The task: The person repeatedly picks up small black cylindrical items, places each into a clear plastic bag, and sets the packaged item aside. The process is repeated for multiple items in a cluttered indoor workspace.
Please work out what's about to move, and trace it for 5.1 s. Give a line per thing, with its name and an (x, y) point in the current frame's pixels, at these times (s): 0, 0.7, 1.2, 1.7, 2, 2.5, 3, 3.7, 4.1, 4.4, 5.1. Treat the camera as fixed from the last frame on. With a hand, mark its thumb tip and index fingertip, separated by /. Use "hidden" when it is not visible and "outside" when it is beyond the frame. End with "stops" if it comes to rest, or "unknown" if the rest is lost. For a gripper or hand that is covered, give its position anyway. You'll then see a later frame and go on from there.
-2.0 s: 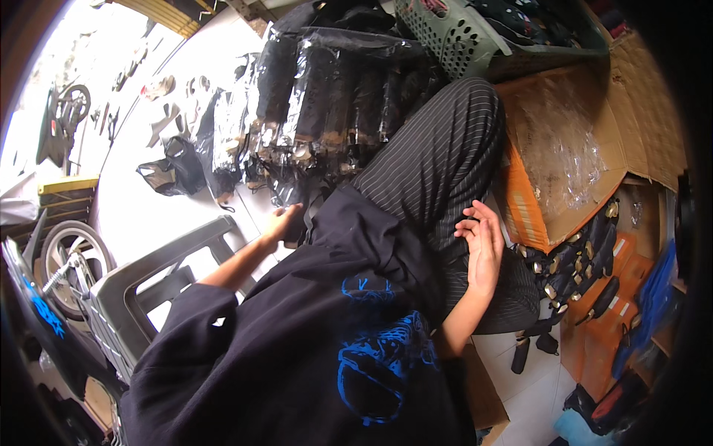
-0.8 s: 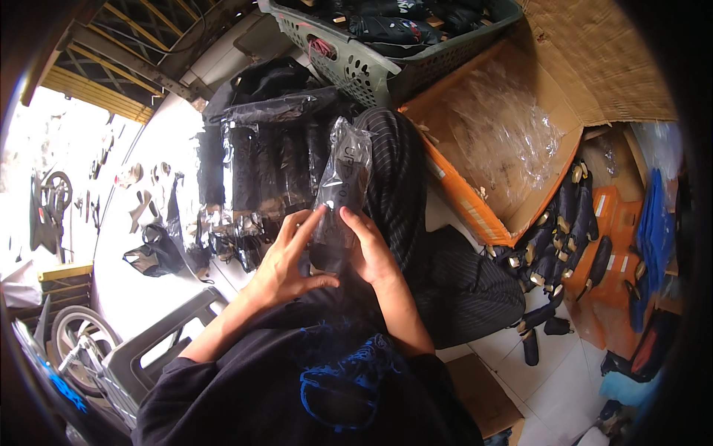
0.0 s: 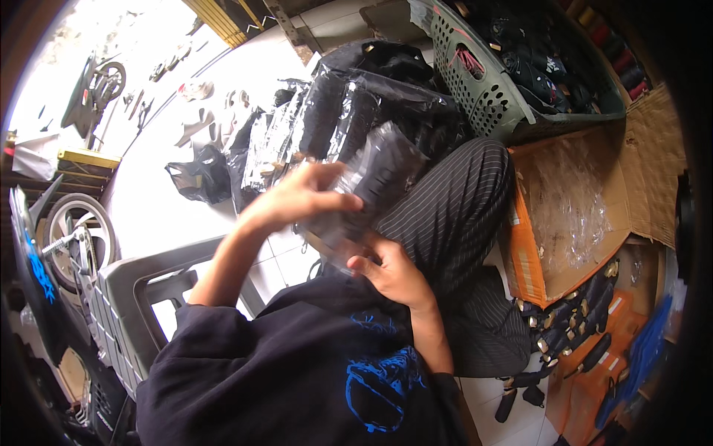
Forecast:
black folded umbrella in clear wrap: (363, 195) (242, 151) (353, 128) stops
black folded umbrella with gold handle: hidden hidden hidden hidden (512, 348) (542, 329) (541, 267) (539, 288) (528, 292) stops
left hand: (356, 199)/(339, 168) (233, 152)/(230, 154) (335, 75)/(332, 64) (443, 220)/(435, 218) (460, 230)/(454, 227) (535, 297)/(536, 288) (537, 269)/(535, 255) (504, 289)/(524, 274) (489, 301)/(509, 290) (492, 299)/(513, 290) (490, 305)/(516, 297)
right hand: (349, 258)/(345, 237) (383, 257)/(377, 244) (523, 319)/(525, 322) (496, 336)/(493, 343) (501, 345)/(499, 352) (531, 361)/(538, 340) (514, 297)/(524, 286) (514, 301)/(524, 304) (504, 309)/(515, 312) (513, 311)/(519, 312) (511, 310)/(524, 308)

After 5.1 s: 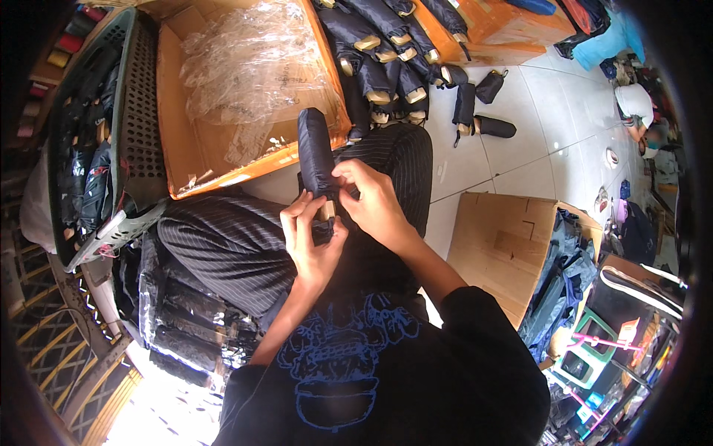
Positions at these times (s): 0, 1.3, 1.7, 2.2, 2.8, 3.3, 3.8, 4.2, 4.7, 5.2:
black folded umbrella with gold handle: (317, 162) (323, 150) (324, 148) (327, 144) (318, 149) (344, 163) (369, 151) (268, 186) (421, 209) (407, 208)
left hand: (332, 219)/(319, 195) (338, 204)/(327, 176) (339, 204)/(330, 176) (343, 202)/(333, 174) (325, 196)/(309, 181) (338, 227)/(322, 191) (350, 221)/(341, 186) (246, 198)/(275, 157) (304, 177)/(300, 145) (225, 99)/(221, 88)
right hand: (341, 189)/(339, 172) (348, 183)/(350, 168) (351, 178)/(354, 168) (351, 183)/(354, 174) (372, 154)/(370, 154) (338, 141)/(342, 135) (370, 144)/(365, 135) (426, 176)/(400, 129) (459, 186)/(409, 164) (421, 186)/(393, 191)

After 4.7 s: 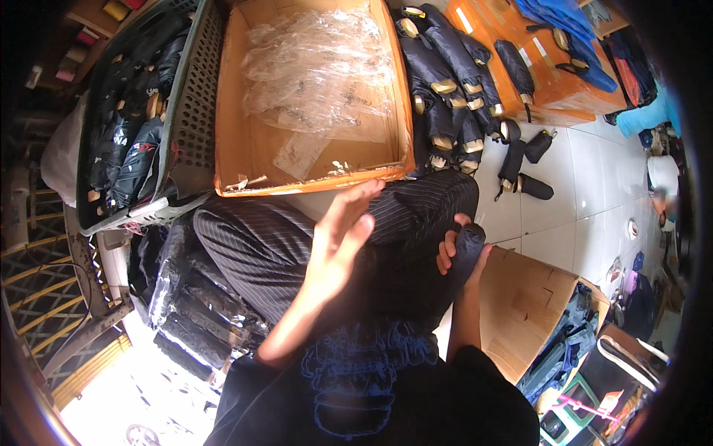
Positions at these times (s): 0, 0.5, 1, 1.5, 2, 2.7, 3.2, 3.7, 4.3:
black folded umbrella with gold handle: (460, 262) (443, 254) (441, 241) (427, 188) (402, 227) (410, 246) (408, 265) (403, 241) (410, 258)
clear plastic sleeve: hidden (311, 108) (302, 83) (344, 135) (344, 230) (345, 250) (346, 211) (340, 189) (340, 189)
left hand: (374, 220)/(373, 183) (285, 100)/(282, 88) (263, 61)/(264, 67) (271, 149)/(277, 151) (337, 184)/(343, 176) (354, 221)/(364, 194) (329, 141)/(330, 143) (359, 246)/(361, 232) (358, 232)/(353, 229)
right hand: (499, 248)/(459, 217) (461, 236)/(434, 235) (461, 219)/(427, 220) (465, 183)/(395, 137) (414, 237)/(379, 214) (418, 265)/(384, 229) (412, 273)/(380, 249) (406, 237)/(383, 226) (410, 263)/(391, 243)

